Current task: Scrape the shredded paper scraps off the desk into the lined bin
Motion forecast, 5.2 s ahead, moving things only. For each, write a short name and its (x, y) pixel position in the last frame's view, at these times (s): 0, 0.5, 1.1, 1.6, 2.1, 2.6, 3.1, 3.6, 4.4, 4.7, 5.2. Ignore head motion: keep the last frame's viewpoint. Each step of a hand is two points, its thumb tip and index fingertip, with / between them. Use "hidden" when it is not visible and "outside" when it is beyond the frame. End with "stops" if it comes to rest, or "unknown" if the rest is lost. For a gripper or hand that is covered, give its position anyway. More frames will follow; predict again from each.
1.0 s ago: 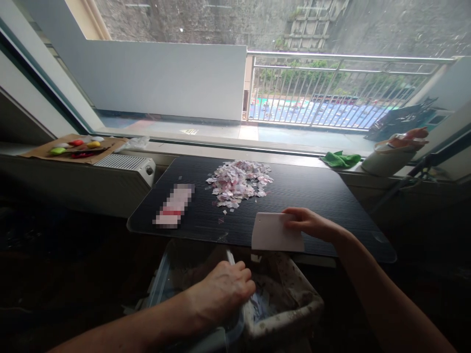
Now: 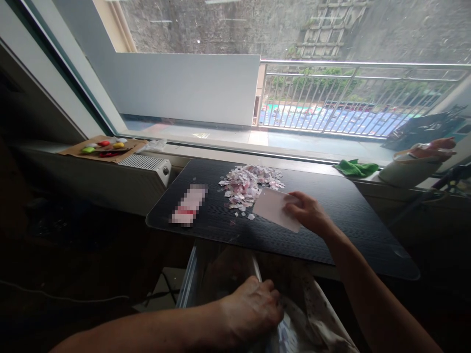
pale plastic scraper card: (276, 210) (273, 214) (275, 221) (287, 220) (275, 214) (262, 215) (255, 222) (250, 222) (286, 223) (289, 226) (277, 226)
right hand: (287, 208)/(282, 200) (284, 211)/(280, 207) (285, 216)/(280, 210) (296, 215)/(289, 209) (286, 210)/(281, 203) (272, 212)/(268, 206) (265, 219)/(261, 212) (261, 221)/(257, 215) (296, 222)/(295, 213) (302, 226)/(299, 220) (286, 223)/(283, 219)

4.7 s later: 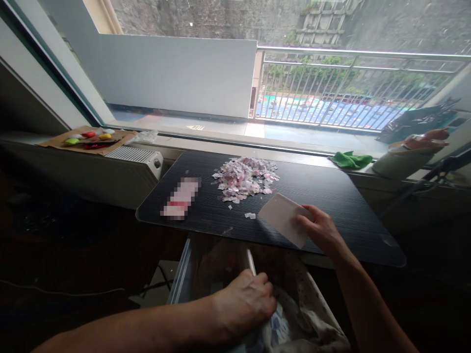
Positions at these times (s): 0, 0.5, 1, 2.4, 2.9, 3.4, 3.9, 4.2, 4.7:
pale plastic scraper card: (283, 218) (270, 218) (258, 217) (252, 210) (251, 214) (249, 203) (274, 208) (286, 215) (276, 215)
bin lined with a bag: (296, 304) (295, 303) (295, 304) (296, 303) (296, 302) (295, 302) (296, 302) (290, 299) (281, 293)
clear plastic bin: (211, 279) (211, 280) (211, 279) (212, 280) (212, 280) (211, 278) (211, 278) (205, 278) (197, 276)
left hand: (265, 306)/(262, 309) (264, 308)/(261, 310) (264, 307)/(262, 309) (265, 308)/(267, 308) (266, 309)/(264, 309) (266, 308)/(266, 309) (265, 307)/(263, 309) (259, 300)/(258, 305) (248, 296)/(249, 298)
right hand: (295, 217)/(292, 212) (279, 214)/(277, 210) (272, 215)/(267, 207) (262, 209)/(256, 200) (266, 209)/(260, 201) (260, 200)/(255, 192) (285, 207)/(279, 199) (294, 213)/(290, 205) (285, 213)/(281, 208)

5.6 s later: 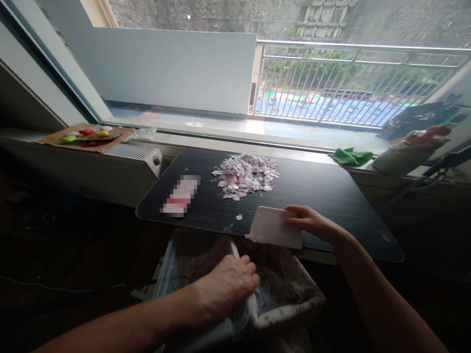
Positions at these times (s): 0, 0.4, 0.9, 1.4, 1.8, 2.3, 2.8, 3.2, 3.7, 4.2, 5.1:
pale plastic scraper card: (276, 227) (266, 214) (283, 204) (282, 208) (282, 208) (282, 208) (278, 208) (280, 231) (261, 228) (264, 221) (275, 230)
bin lined with a bag: (279, 288) (296, 293) (298, 294) (295, 303) (297, 304) (299, 298) (299, 298) (303, 302) (303, 300) (301, 297) (285, 293)
clear plastic bin: (195, 273) (210, 272) (212, 276) (212, 274) (214, 275) (213, 276) (214, 275) (220, 276) (221, 277) (219, 277) (201, 278)
left hand: (247, 288)/(248, 291) (263, 294)/(262, 297) (266, 297)/(263, 300) (269, 297)/(277, 294) (268, 299)/(271, 298) (267, 299)/(267, 300) (267, 301)/(265, 304) (270, 305)/(267, 306) (272, 306)/(271, 306) (271, 306)/(270, 306) (257, 294)/(258, 294)
right hand: (284, 223)/(280, 219) (277, 212)/(272, 205) (295, 202)/(295, 197) (240, 234)/(235, 232) (240, 226)/(238, 230) (257, 204)/(254, 206) (276, 214)/(282, 198) (282, 214)/(274, 210) (265, 212)/(257, 206) (270, 208)/(263, 197) (288, 229)/(275, 228)

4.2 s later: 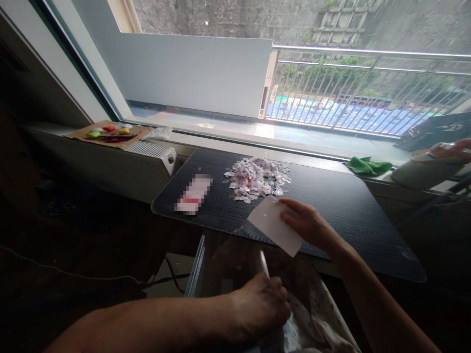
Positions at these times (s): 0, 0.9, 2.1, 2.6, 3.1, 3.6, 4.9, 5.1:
pale plastic scraper card: (275, 226) (288, 236) (256, 235) (258, 232) (257, 234) (264, 198) (279, 214) (276, 214)
bin lined with a bag: (311, 308) (294, 302) (307, 315) (307, 316) (308, 317) (297, 300) (300, 306) (299, 304)
clear plastic bin: (227, 278) (209, 277) (229, 273) (229, 275) (228, 277) (219, 274) (217, 278) (216, 278)
left hand: (279, 313)/(278, 313) (265, 300)/(266, 299) (280, 308)/(275, 310) unknown
right hand: (282, 213)/(275, 202) (301, 236)/(287, 234) (274, 235)/(257, 231) (277, 241)/(260, 236) (277, 238)/(262, 235) (268, 204)/(256, 201) (288, 209)/(278, 209) (286, 210)/(276, 212)

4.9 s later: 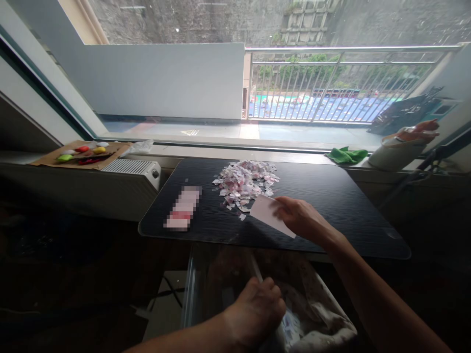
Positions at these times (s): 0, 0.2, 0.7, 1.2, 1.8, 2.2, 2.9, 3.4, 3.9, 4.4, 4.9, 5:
pale plastic scraper card: (272, 216) (268, 217) (283, 222) (273, 219) (274, 223) (268, 231) (266, 234) (279, 216) (270, 212) (284, 216) (272, 218) (270, 219)
right hand: (279, 210)/(270, 211) (277, 211)/(269, 214) (290, 214)/(278, 208) (286, 211)/(276, 204) (281, 211)/(273, 206) (277, 221)/(269, 219) (273, 224)/(265, 223) (285, 206)/(278, 199) (281, 203)/(274, 196) (289, 205)/(281, 199) (281, 206)/(273, 200) (280, 207)/(272, 202)

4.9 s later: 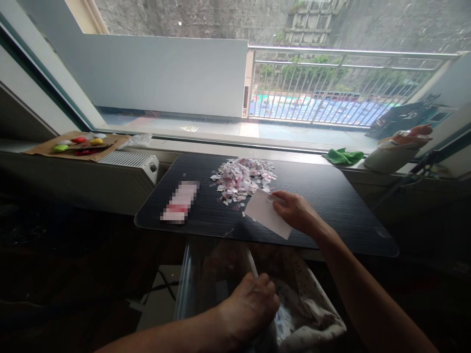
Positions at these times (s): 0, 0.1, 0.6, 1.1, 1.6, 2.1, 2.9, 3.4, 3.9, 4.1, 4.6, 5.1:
pale plastic scraper card: (268, 214) (265, 215) (283, 213) (279, 212) (286, 231) (273, 207) (249, 214) (247, 220) (279, 197) (271, 197) (276, 206) (282, 216)
bin lined with a bag: (296, 296) (295, 296) (291, 296) (287, 295) (286, 296) (298, 299) (298, 298) (300, 299) (302, 298) (302, 299) (300, 299) (287, 293)
clear plastic bin: (213, 286) (213, 286) (209, 285) (203, 285) (202, 286) (215, 287) (220, 286) (222, 287) (225, 284) (223, 284) (219, 286) (204, 285)
left hand: (271, 306)/(270, 304) (269, 308)/(271, 303) (265, 305)/(265, 305) (259, 301)/(260, 303) (260, 301)/(259, 304) (272, 309)/(268, 308) (273, 308)/(270, 309) (274, 311)/(274, 306) (278, 312)/(273, 312) (278, 310)/(273, 312) (276, 311)/(273, 310) (260, 301)/(260, 304)
right hand: (277, 202)/(269, 197) (276, 203)/(268, 198) (290, 208)/(281, 203) (285, 204)/(277, 201) (289, 220)/(280, 218) (281, 200)/(275, 195) (256, 205)/(249, 203) (253, 213)/(246, 209) (286, 197)/(282, 188) (282, 197)/(275, 188) (286, 204)/(276, 197) (287, 212)/(277, 205)

